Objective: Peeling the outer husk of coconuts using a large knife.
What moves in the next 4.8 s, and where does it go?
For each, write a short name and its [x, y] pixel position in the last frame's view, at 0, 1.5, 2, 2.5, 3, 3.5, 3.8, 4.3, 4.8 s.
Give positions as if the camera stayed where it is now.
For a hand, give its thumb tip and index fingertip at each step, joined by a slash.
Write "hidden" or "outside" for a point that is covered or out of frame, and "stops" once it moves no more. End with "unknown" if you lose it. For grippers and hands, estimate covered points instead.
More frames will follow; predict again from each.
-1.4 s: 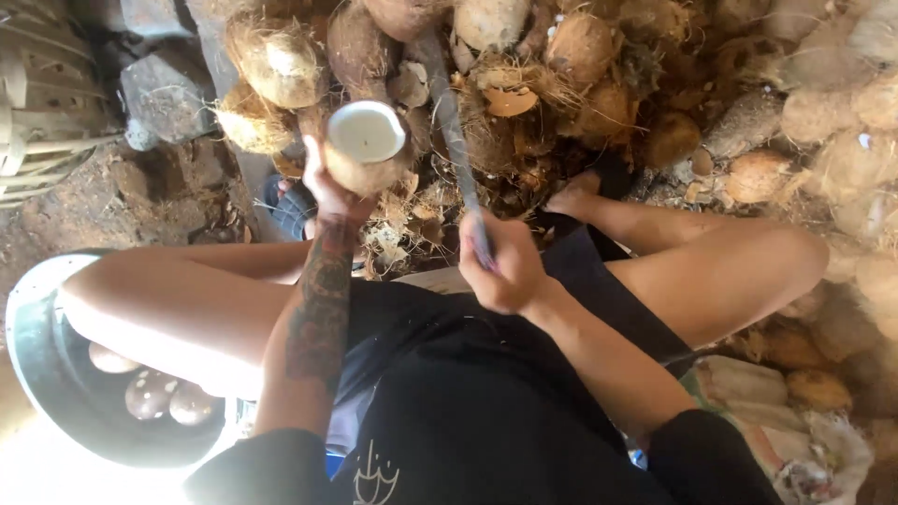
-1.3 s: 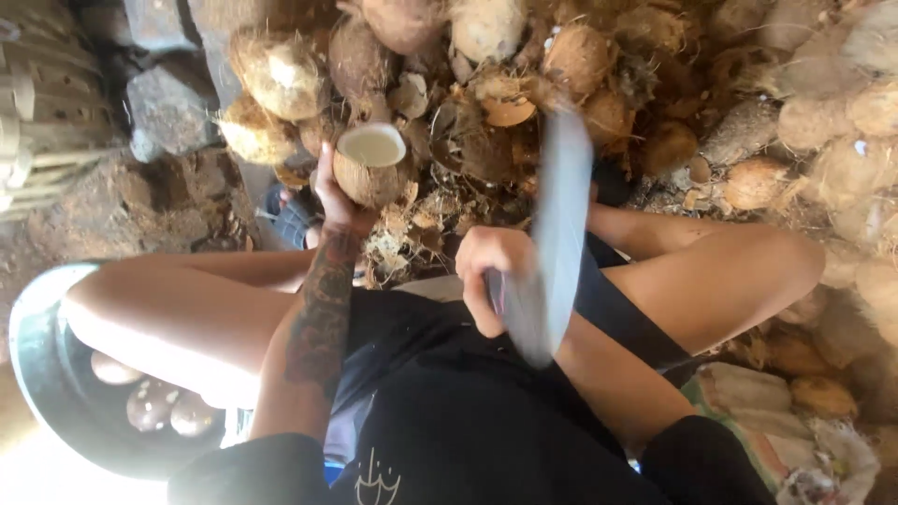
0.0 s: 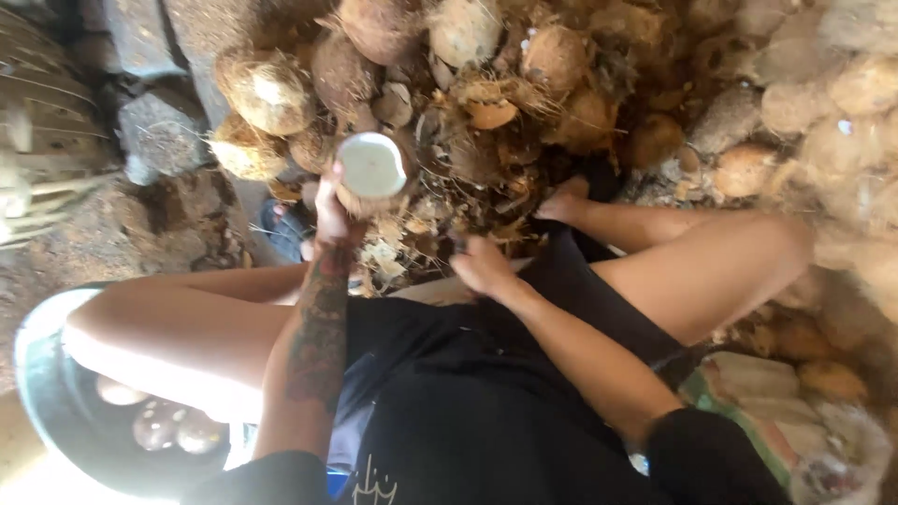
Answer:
opened coconut: [373, 171] [365, 177] [364, 172] [365, 175] [364, 175] [359, 173] [360, 175] [357, 180] [371, 177]
large curved knife: [452, 210] [574, 171] [511, 157] [472, 171] [448, 189] [478, 197] [468, 212] [548, 214] [507, 184]
left hand: [327, 162]/[352, 148] [323, 160]/[358, 146] [314, 157]/[345, 145] [323, 174]/[323, 159] [323, 184]/[344, 155] [362, 189]/[309, 175] [324, 160]/[351, 152] [328, 171]/[348, 157] [329, 157]/[359, 151]
right hand: [452, 270]/[453, 265] [482, 253]/[489, 268] [473, 256]/[478, 281] [473, 266]/[477, 270] [469, 278]/[472, 275] [482, 274]/[491, 295] [487, 291]/[500, 305] [450, 257]/[456, 232] [465, 267]/[477, 286]

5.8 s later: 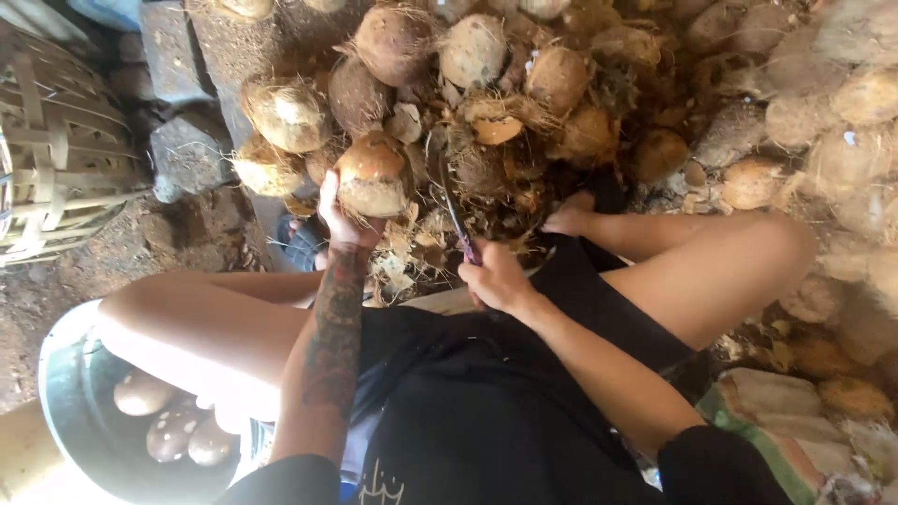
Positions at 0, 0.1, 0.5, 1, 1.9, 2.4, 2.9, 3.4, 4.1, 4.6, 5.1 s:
opened coconut: [372, 177] [374, 182] [376, 179] [386, 194] [362, 191] [359, 180] [355, 177] [373, 182] [366, 181] [386, 186] [384, 184]
large curved knife: [452, 201] [463, 183] [469, 228] [458, 220] [470, 207] [461, 221] [466, 242] [437, 221] [450, 215] [424, 222] [619, 292]
left hand: [322, 168]/[352, 149] [325, 169]/[357, 154] [327, 157]/[361, 147] [342, 162]/[375, 158] [307, 184]/[344, 164] [305, 170]/[342, 151] [306, 154]/[348, 148] [337, 154]/[368, 156] [316, 155]/[350, 148] [348, 163]/[372, 158] [378, 173]/[353, 181]
right hand: [459, 278]/[464, 281] [462, 277]/[467, 278] [464, 272]/[470, 284] [481, 274]/[493, 275] [479, 272]/[486, 283] [465, 278]/[469, 293] [456, 278]/[464, 280] [451, 268]/[458, 267] [463, 278]/[467, 288] [446, 282]/[457, 281] [461, 272]/[469, 275]

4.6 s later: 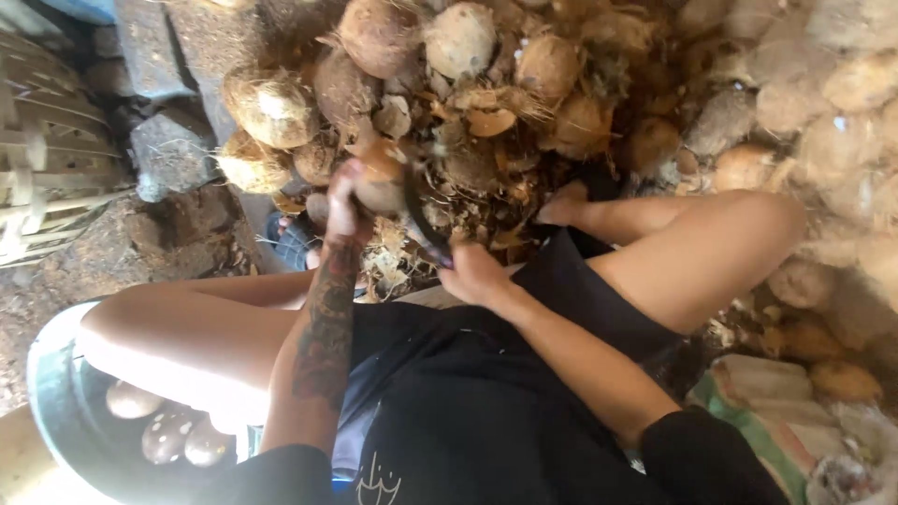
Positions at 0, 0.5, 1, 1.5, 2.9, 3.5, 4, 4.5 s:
opened coconut: [380, 177] [379, 175] [375, 172] [369, 170] [361, 163] [354, 169] [348, 155] [347, 165]
large curved knife: [420, 213] [614, 285] [525, 189] [474, 175] [492, 184] [534, 178] [494, 166] [458, 194]
left hand: [341, 154]/[365, 149] [372, 164]/[348, 173] [339, 152]/[370, 138] [319, 163]/[342, 148] [304, 151]/[344, 137] [306, 140]/[345, 141] [282, 138]/[318, 127] [287, 152]/[321, 142]
right hand: [443, 273]/[453, 273] [455, 266]/[463, 269] [454, 260]/[455, 274] [470, 272]/[474, 275] [439, 316]/[437, 334] [451, 276]/[464, 288] [471, 265]/[473, 269] [468, 282]/[476, 300]

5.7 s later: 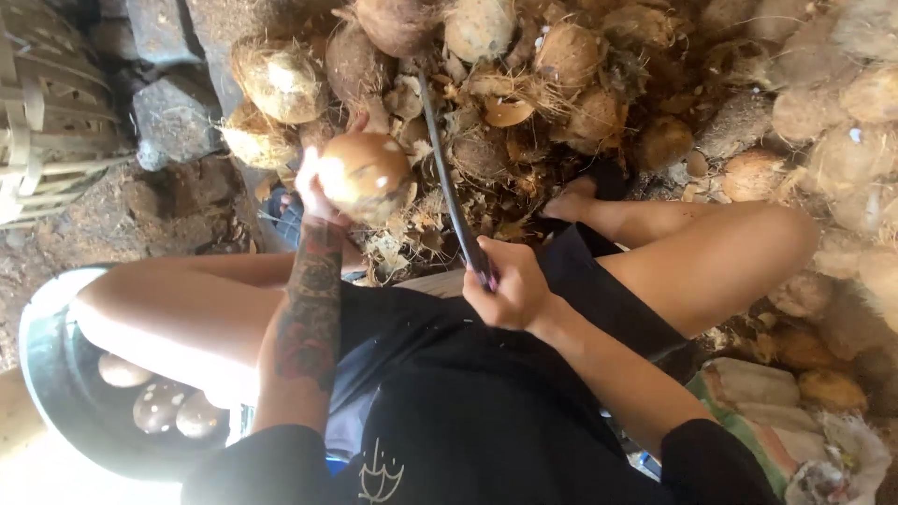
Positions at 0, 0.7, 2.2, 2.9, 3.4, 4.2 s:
opened coconut: [363, 175] [371, 161] [368, 153] [377, 177] [369, 164] [371, 161]
large curved knife: [446, 182] [406, 205] [421, 208] [441, 214] [450, 223] [500, 174]
left hand: [303, 150]/[359, 114] [338, 128]/[372, 133] [319, 142]/[352, 131] [357, 158]/[369, 143] [327, 131]/[366, 128] [324, 127]/[354, 125]
right hand: [463, 275]/[480, 283] [461, 255]/[469, 255] [460, 270]/[470, 279] [465, 279]/[475, 289] [456, 263]/[472, 270] [473, 263]/[487, 278]

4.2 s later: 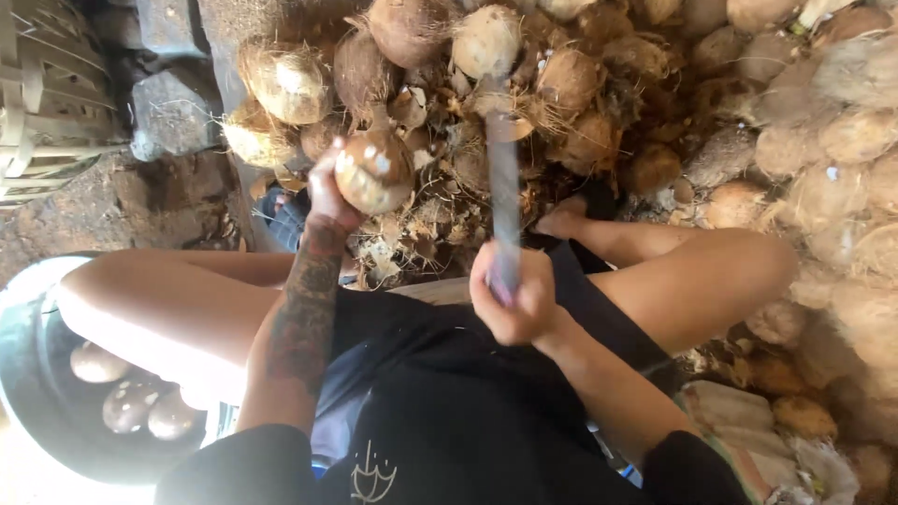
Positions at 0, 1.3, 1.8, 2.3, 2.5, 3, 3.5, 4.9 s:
opened coconut: [373, 171] [363, 185] [362, 190] [362, 164] [353, 166] [360, 167] [368, 169] [385, 226]
large curved knife: [502, 189] [524, 191] [431, 209] [432, 232] [468, 209] [461, 234] [433, 225] [462, 230]
left hand: [329, 136]/[358, 136] [317, 159]/[355, 149] [323, 178]/[380, 136] [324, 142]/[357, 142] [293, 160]/[331, 135] [310, 154]/[343, 140] [320, 147]/[351, 136] [360, 207]/[401, 165]
right hand: [473, 275]/[485, 290] [458, 305]/[462, 329] [448, 291]/[454, 297] [447, 278]/[446, 277] [469, 286]/[474, 295] [461, 283]/[463, 288] [440, 277]/[448, 281] [466, 295]/[468, 297]

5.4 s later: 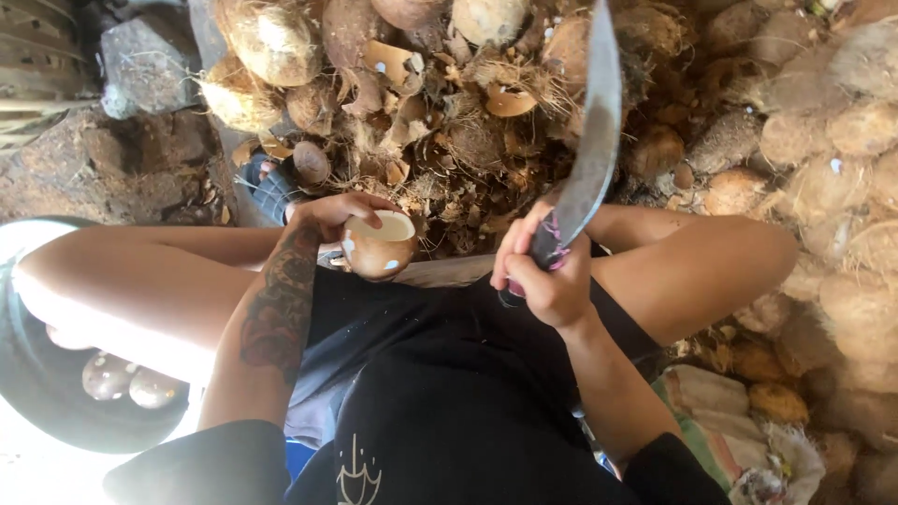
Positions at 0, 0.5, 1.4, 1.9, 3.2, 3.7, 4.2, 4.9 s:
opened coconut: [379, 244] [384, 168] [359, 130] [363, 156] [360, 152] [356, 140] [358, 139] [337, 144]
large curved knife: [591, 154] [591, 164] [485, 165] [430, 212] [427, 208] [503, 175] [634, 279] [463, 219]
left hand: [374, 221]/[399, 215] [325, 122]/[389, 126] [288, 126]/[335, 99] [335, 142]/[357, 107] [344, 145]/[352, 121] [345, 145]/[361, 100] [343, 121]/[354, 123] [321, 168]/[361, 95]
right hand: [507, 259]/[520, 263] [495, 275]/[512, 284] [450, 260]/[459, 243] [438, 265]/[453, 293] [436, 296]/[447, 290] [468, 279]/[474, 274] [447, 293]/[454, 314] [442, 334]/[458, 349]

